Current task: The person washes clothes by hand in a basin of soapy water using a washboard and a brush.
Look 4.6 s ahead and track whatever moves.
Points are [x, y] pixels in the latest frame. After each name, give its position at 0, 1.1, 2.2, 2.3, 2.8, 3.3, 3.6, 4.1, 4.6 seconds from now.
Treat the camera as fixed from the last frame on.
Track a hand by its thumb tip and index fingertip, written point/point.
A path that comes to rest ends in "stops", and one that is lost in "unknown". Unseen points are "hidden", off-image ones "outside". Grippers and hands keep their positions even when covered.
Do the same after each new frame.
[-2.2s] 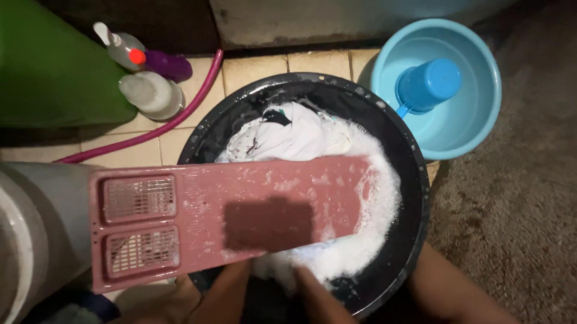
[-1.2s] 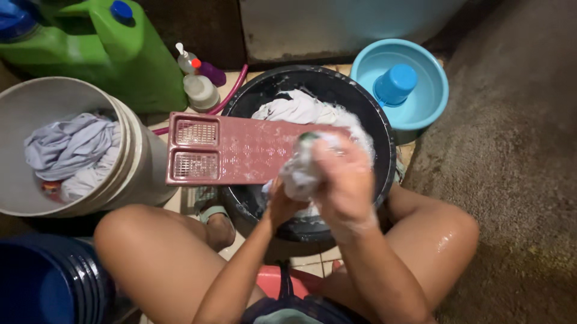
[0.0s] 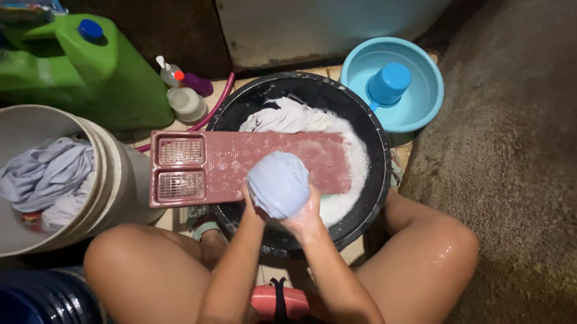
light blue shirt: [279, 184] [297, 171] [125, 133] [46, 144] [17, 171] stops
white striped towel: hidden hidden hidden hidden hidden hidden hidden [287, 205] [301, 153]
pink plastic washboard: [245, 167] [245, 167] [245, 167] [245, 167] [245, 167] [218, 156] [229, 157] [237, 156] [237, 156]
left hand: [243, 172]/[263, 162] [287, 145]/[296, 146] [79, 123]/[69, 124] [13, 125]/outside [164, 161]/[148, 136] [209, 178]/[208, 172] [231, 192]/[231, 180] [270, 209]/[275, 199] [278, 154]/[283, 153]
right hand: [298, 177]/[282, 166] [308, 159]/[305, 160] [264, 188]/[266, 192] [262, 205]/[263, 205] [239, 205]/[245, 204] [183, 164]/[187, 166] [261, 221]/[263, 220] [301, 210]/[299, 207] [326, 127]/[338, 134]

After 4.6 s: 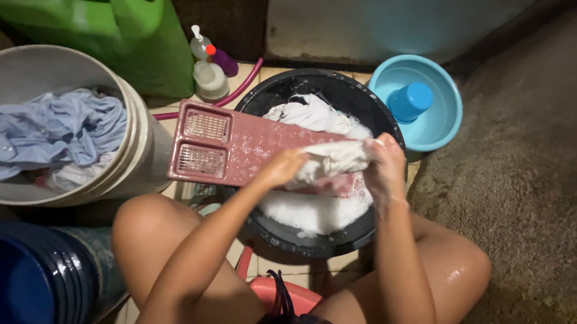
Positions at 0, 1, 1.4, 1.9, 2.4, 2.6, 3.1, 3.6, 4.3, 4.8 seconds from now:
white striped towel: [332, 160] [275, 154] [282, 161] [326, 158] [372, 142] [415, 97] [319, 131] [313, 138] [316, 119] [304, 154]
left hand: [305, 157]/[308, 156] [311, 162]/[322, 143] [326, 168]/[337, 152] [317, 155]/[322, 148] [333, 137]/[325, 130] [347, 84]/[350, 80] [272, 119]/[277, 128] [284, 151]/[281, 148] [262, 101]/[265, 103] [233, 186]/[228, 179]
right hand: [368, 140]/[378, 148] [332, 165]/[332, 157] [330, 164]/[336, 153] [357, 151]/[360, 151] [441, 109]/[442, 117] [510, 38]/[515, 43] [297, 147]/[291, 146] [306, 157]/[297, 159] [390, 139]/[388, 140] [322, 204]/[322, 207]

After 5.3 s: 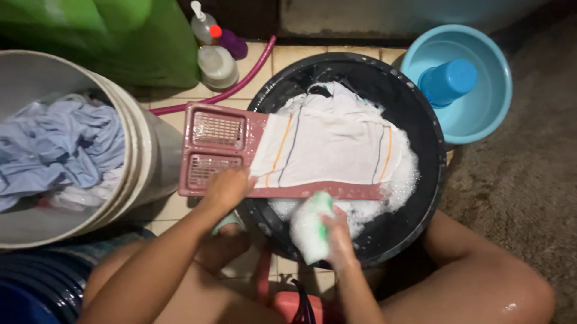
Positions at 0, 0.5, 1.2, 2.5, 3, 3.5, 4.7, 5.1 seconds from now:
green scrub brush: [316, 225] [260, 182] [348, 170] [275, 175] [338, 155] [342, 175] [285, 154] [283, 152]
pink plastic washboard: [281, 155] [281, 155] [272, 167] [272, 171] [278, 170] stops
left hand: [255, 183]/[245, 179] [242, 193]/[240, 188] [239, 198]/[237, 200] [247, 211]/[246, 212] [281, 181]/[269, 175] [287, 174]/[274, 170] [256, 206]/[256, 210] [258, 203]/[256, 210]
right hand: [325, 211]/[325, 200] [272, 190]/[270, 163] [339, 176]/[344, 156] [287, 163]/[290, 144] [329, 157]/[353, 146] [348, 155]/[365, 154] [286, 156]/[287, 146] [286, 150]/[285, 141]

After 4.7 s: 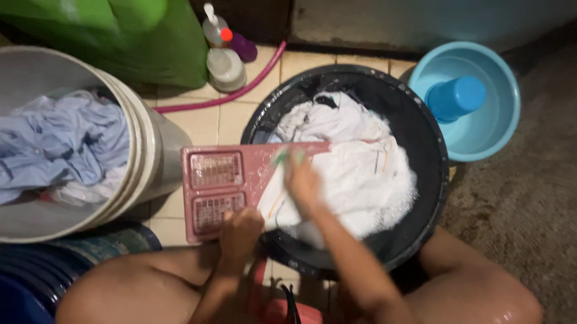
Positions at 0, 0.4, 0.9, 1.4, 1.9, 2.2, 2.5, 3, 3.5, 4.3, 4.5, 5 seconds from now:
white striped towel: [334, 178] [332, 178] [330, 176] [322, 186] [326, 186] [333, 194] [306, 193] [303, 191] [301, 191] [304, 187] [314, 182] [304, 183]
green scrub brush: [288, 167] [286, 165] [289, 156] [336, 183] [358, 201] [282, 194] [350, 182] [339, 179] [328, 184] [336, 161] [260, 183] [255, 178]
left hand: [256, 220]/[255, 224] [257, 217]/[255, 223] [257, 215]/[256, 222] [272, 203]/[267, 184] [290, 167]/[283, 160] [270, 179]/[264, 178] [240, 182]/[235, 179] [236, 187]/[230, 180] [221, 177]/[215, 170] [239, 165]/[231, 159] [226, 172]/[228, 168] [217, 168]/[214, 164]
right hand: [289, 169]/[290, 159] [289, 164]/[288, 153] [289, 161]/[290, 150] [332, 170]/[345, 159] [374, 187]/[359, 184] [289, 181]/[290, 174] [345, 174]/[349, 165] [335, 175]/[341, 166] [321, 180]/[329, 170] [329, 155]/[344, 145] [276, 184]/[279, 174] [278, 178]/[278, 166]

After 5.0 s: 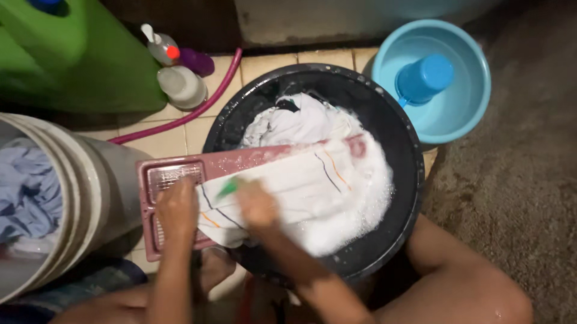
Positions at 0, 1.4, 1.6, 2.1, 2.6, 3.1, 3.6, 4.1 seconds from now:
white striped towel: [284, 189] [287, 183] [289, 185] [298, 182] [289, 183] [297, 186] [286, 190] [277, 191]
green scrub brush: [233, 191] [366, 142] [367, 146] [254, 196] [269, 184] [235, 196] [314, 176] [337, 188]
left hand: [190, 186]/[187, 182] [209, 133]/[197, 126] [225, 167]/[197, 165] [228, 188]/[216, 187] [210, 189]/[213, 194] [221, 189]/[216, 188] [202, 182]/[195, 188] [195, 177]/[188, 191]
right hand: [257, 188]/[255, 176] [361, 126]/[381, 131] [367, 128]/[387, 133] [260, 187]/[266, 170] [278, 186]/[279, 174] [269, 188]/[275, 177] [330, 181]/[338, 172] [337, 171]/[351, 165]

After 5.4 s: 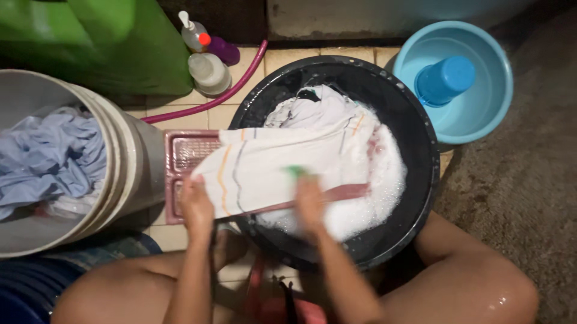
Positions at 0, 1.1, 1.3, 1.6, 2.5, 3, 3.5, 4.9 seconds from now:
white striped towel: [281, 167] [288, 165] [287, 178] [290, 167] [284, 178] [281, 179] [278, 175] [288, 176]
green scrub brush: [297, 180] [252, 191] [331, 177] [331, 177] [371, 177] [347, 159] [339, 151] [294, 162]
pink plastic washboard: [269, 171] [270, 173] [276, 184] [272, 181] [263, 187] [266, 188] [260, 186] [266, 182]
left hand: [200, 178]/[203, 180] [208, 194]/[202, 202] [222, 204]/[215, 211] [267, 189]/[265, 173] [258, 212]/[257, 210] [259, 209]/[253, 209] [262, 211]/[257, 210] [256, 192]/[254, 186]
right hand: [302, 187]/[302, 172] [263, 197]/[261, 183] [327, 170]/[333, 161] [322, 181]/[344, 162] [365, 172]/[369, 170] [340, 159]/[347, 147] [337, 153]/[345, 142] [315, 157]/[319, 146]

